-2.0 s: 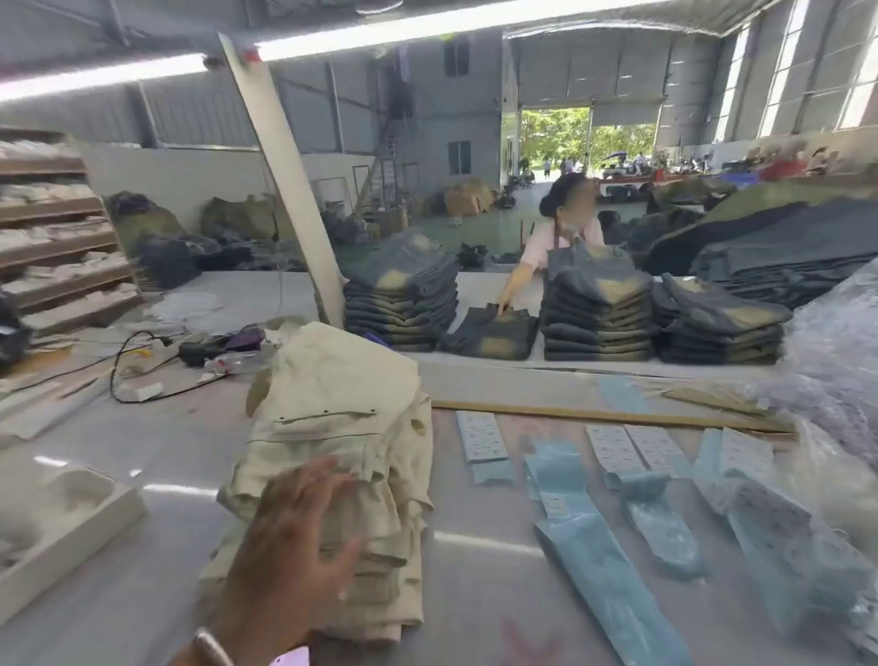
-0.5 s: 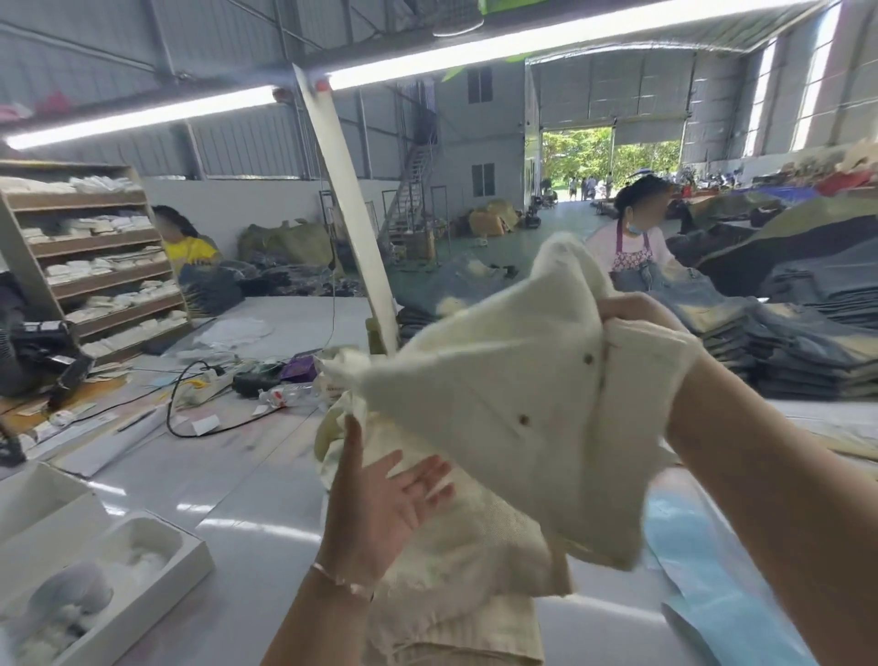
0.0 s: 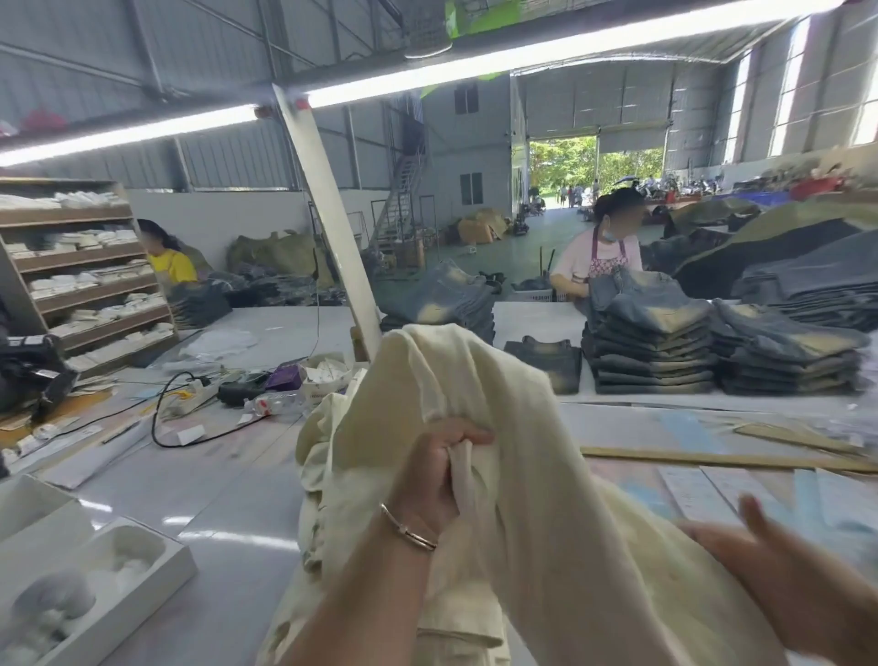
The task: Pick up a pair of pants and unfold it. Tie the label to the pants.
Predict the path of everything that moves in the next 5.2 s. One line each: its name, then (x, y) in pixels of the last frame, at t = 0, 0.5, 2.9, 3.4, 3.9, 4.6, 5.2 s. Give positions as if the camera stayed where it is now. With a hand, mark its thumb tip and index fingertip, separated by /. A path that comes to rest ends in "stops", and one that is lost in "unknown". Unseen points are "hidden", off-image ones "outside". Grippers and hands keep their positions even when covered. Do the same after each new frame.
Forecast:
cream pants: hidden (827, 532) outside outside outside outside outside

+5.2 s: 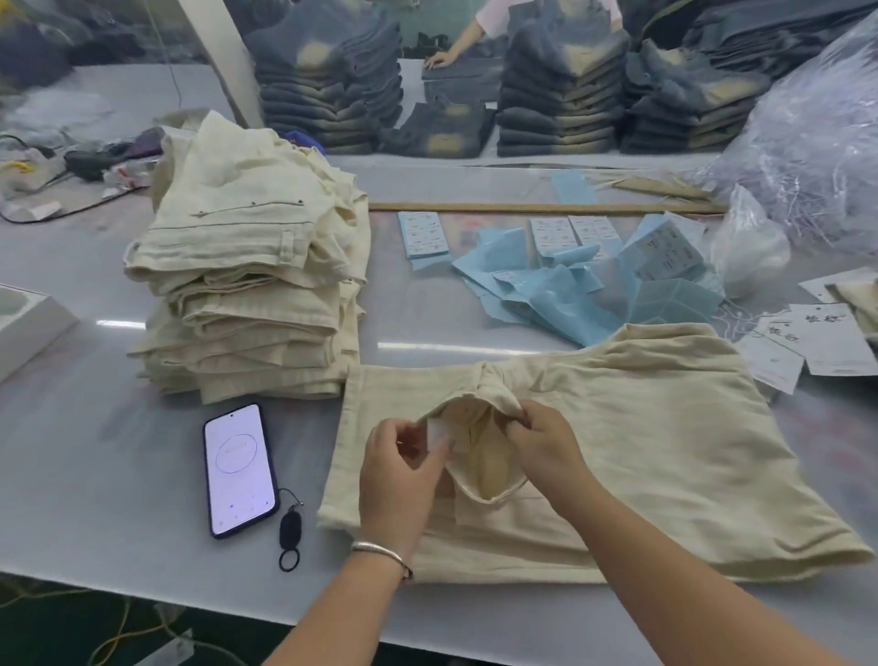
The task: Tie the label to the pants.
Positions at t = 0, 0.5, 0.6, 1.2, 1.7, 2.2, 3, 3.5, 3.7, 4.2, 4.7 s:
cream pants: (590, 460) (594, 453) (596, 459) (592, 457) (592, 452) (561, 429) stops
white paper hang tag: (833, 339) (833, 339) (833, 339) (833, 339) (833, 339) (833, 339) (828, 341) (844, 317) (735, 331) (726, 359) (726, 362)
left hand: (450, 436)/(428, 435) (478, 424)/(475, 439) (492, 432)/(492, 438) (499, 456)/(492, 450) (476, 452)/(481, 453) (435, 429)/(413, 402) (625, 425)/(647, 417) (768, 343)/(767, 358) (762, 291)/(760, 299) (764, 303)/(705, 302) (779, 286)/(735, 310)
right hand: (504, 420)/(502, 435) (471, 464)/(473, 434) (474, 460)/(476, 427) (523, 449)/(505, 453) (524, 467)/(510, 477) (578, 446)/(557, 459) (848, 361)/(846, 369) (852, 342)/(845, 339) (786, 370)/(768, 374) (739, 319)/(762, 326) (747, 305)/(748, 310)

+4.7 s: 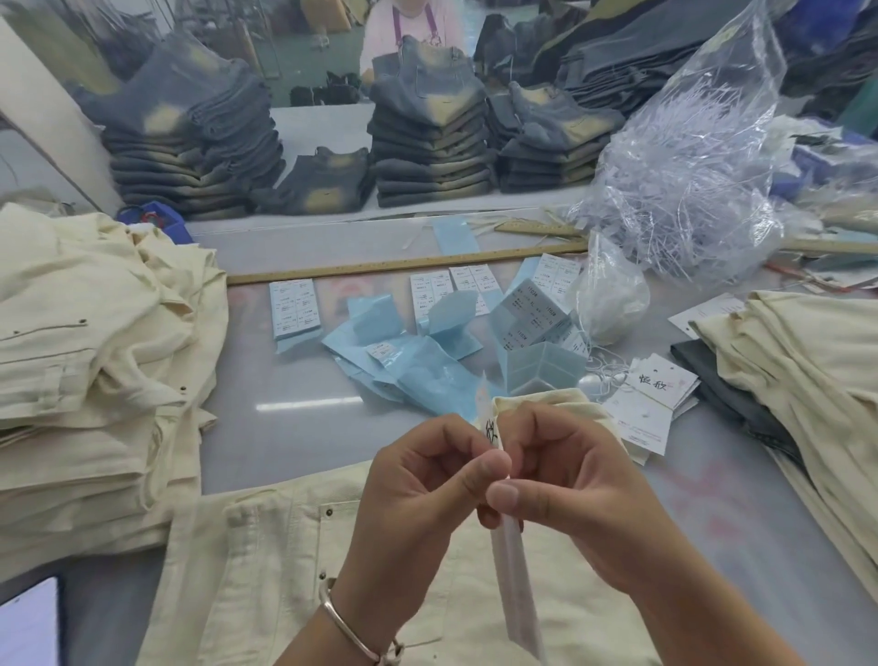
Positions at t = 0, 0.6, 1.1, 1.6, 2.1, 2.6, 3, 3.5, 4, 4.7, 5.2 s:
white paper hang tag: (508, 529) (473, 513) (447, 394) (406, 394) (407, 398) (405, 399) (387, 374) (515, 484) (688, 652) (729, 635) (709, 603)
small white printed sticker: (384, 352) (384, 352) (384, 352) (384, 352) (389, 359) (377, 351) (327, 329) (446, 507) (649, 626) (692, 591) (679, 575)
left hand: (519, 462)/(497, 475) (455, 460)/(461, 464) (360, 349)/(365, 350) (386, 352)/(377, 343) (382, 342)/(380, 342) (363, 345)/(365, 342) (309, 331)/(309, 322) (419, 480)/(421, 476) (622, 560)/(647, 578) (716, 588)/(703, 493) (684, 552)/(656, 506)
right hand: (483, 495)/(511, 472) (467, 487)/(468, 469) (456, 384)/(445, 396) (406, 371)/(404, 341) (407, 375)/(407, 341) (408, 374)/(407, 340) (370, 339)/(397, 364) (529, 443)/(518, 461) (623, 527)/(594, 534) (717, 508)/(620, 497) (663, 507)/(621, 513)

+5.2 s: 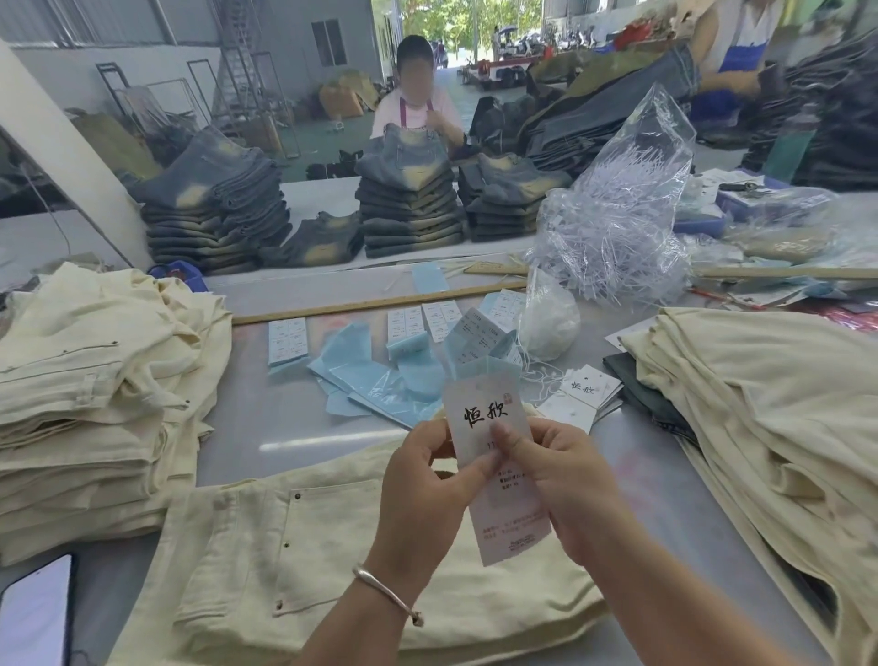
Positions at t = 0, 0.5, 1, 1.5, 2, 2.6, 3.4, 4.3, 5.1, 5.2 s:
white paper hang tag: (497, 470) (478, 451) (473, 448) (484, 445) (505, 462) (479, 568) (346, 545) (372, 469) (385, 580) (372, 576)
small white printed sticker: (499, 470) (482, 452) (476, 450) (487, 448) (506, 463) (479, 579) (350, 547) hidden hidden hidden
thin white tag string: hidden hidden hidden (588, 344) (507, 406) (451, 481) (383, 458) (417, 514) (344, 492) (311, 498)
left hand: (504, 455)/(490, 428) (468, 420)/(469, 416) (458, 436)/(462, 423) (467, 422)/(478, 412) (483, 426)/(501, 411) (469, 525)/(479, 515) (367, 477)/(379, 471) (347, 448)/(352, 458) (300, 508)/(301, 513) (282, 520)/(283, 527)
right hand: (490, 424)/(474, 439) (476, 454)/(479, 466) (564, 395)/(573, 388) (571, 340)/(577, 343) (480, 426)/(481, 434) (448, 511)/(439, 502) (383, 448)/(392, 481) (393, 469)/(400, 488) (405, 470)/(393, 462) (346, 482)/(333, 466)

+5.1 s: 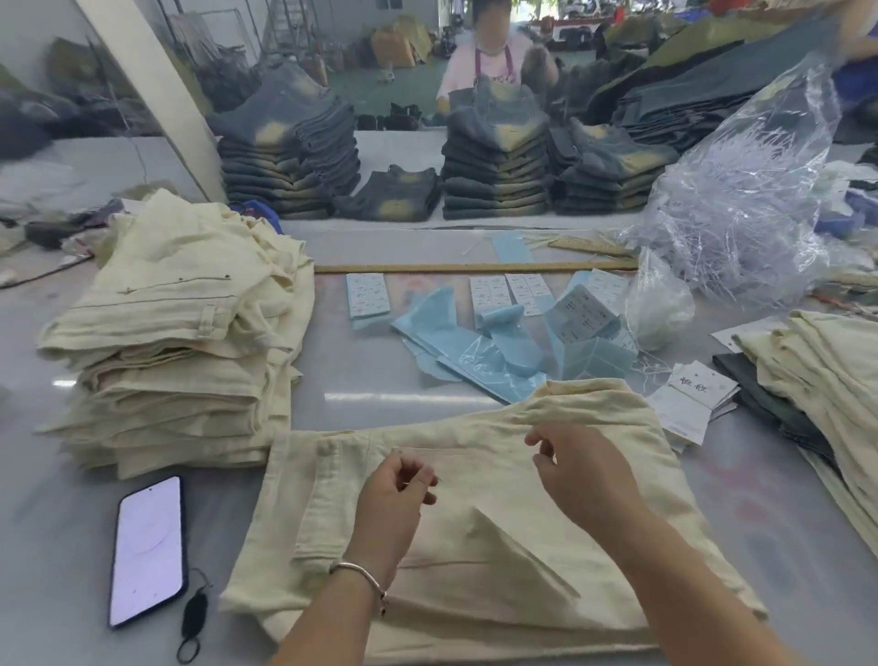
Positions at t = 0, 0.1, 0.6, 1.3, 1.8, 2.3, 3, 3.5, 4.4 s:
white paper hang tag: (521, 556) (515, 551) (454, 522) (464, 529) (427, 554) (417, 574) (432, 561) (410, 503) (411, 534)
thin white tag string: (473, 460) (440, 462) (333, 497) (316, 542) (331, 529) (333, 533) (334, 537) (352, 517) (370, 526)
left hand: (426, 470)/(430, 475) (407, 478)/(409, 486) (322, 499)/(325, 499) (314, 550)/(312, 546) (327, 527)/(312, 540) (326, 538)/(328, 537) (315, 503)/(309, 519) (337, 505)/(333, 520) (357, 527)/(357, 505)
right hand: (541, 448)/(524, 437) (481, 452)/(466, 433) (348, 494)/(346, 505) (331, 536)/(321, 541) (353, 537)/(340, 546) (342, 540)/(337, 538) (427, 493)/(426, 475) (415, 517)/(387, 515) (387, 545)/(387, 522)

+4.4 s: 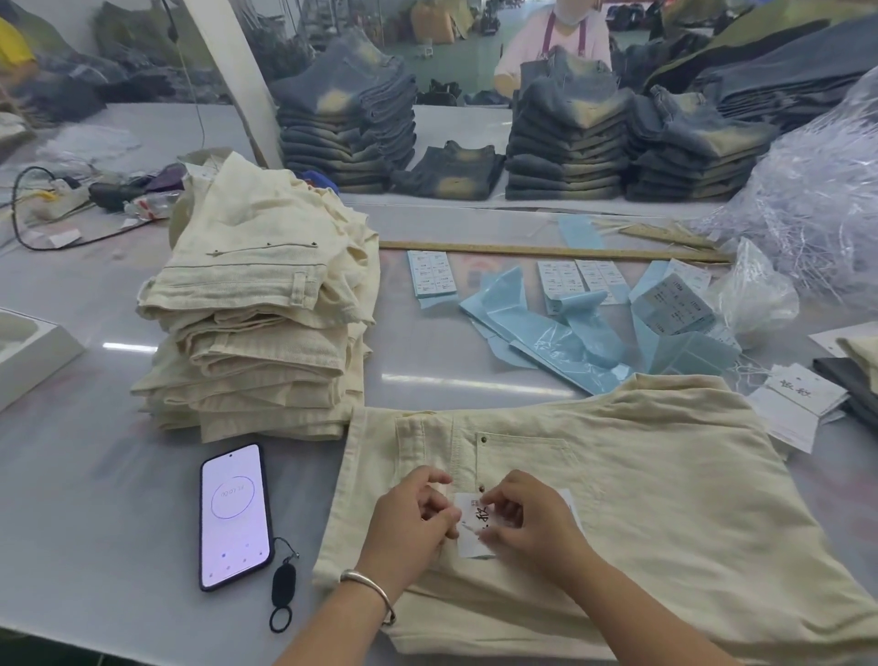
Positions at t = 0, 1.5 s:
white paper hang tag: (510, 523) (500, 538)
left hand: (452, 512)/(454, 489) (472, 498)/(466, 505)
right hand: (480, 532)/(479, 508) (475, 505)/(471, 506)

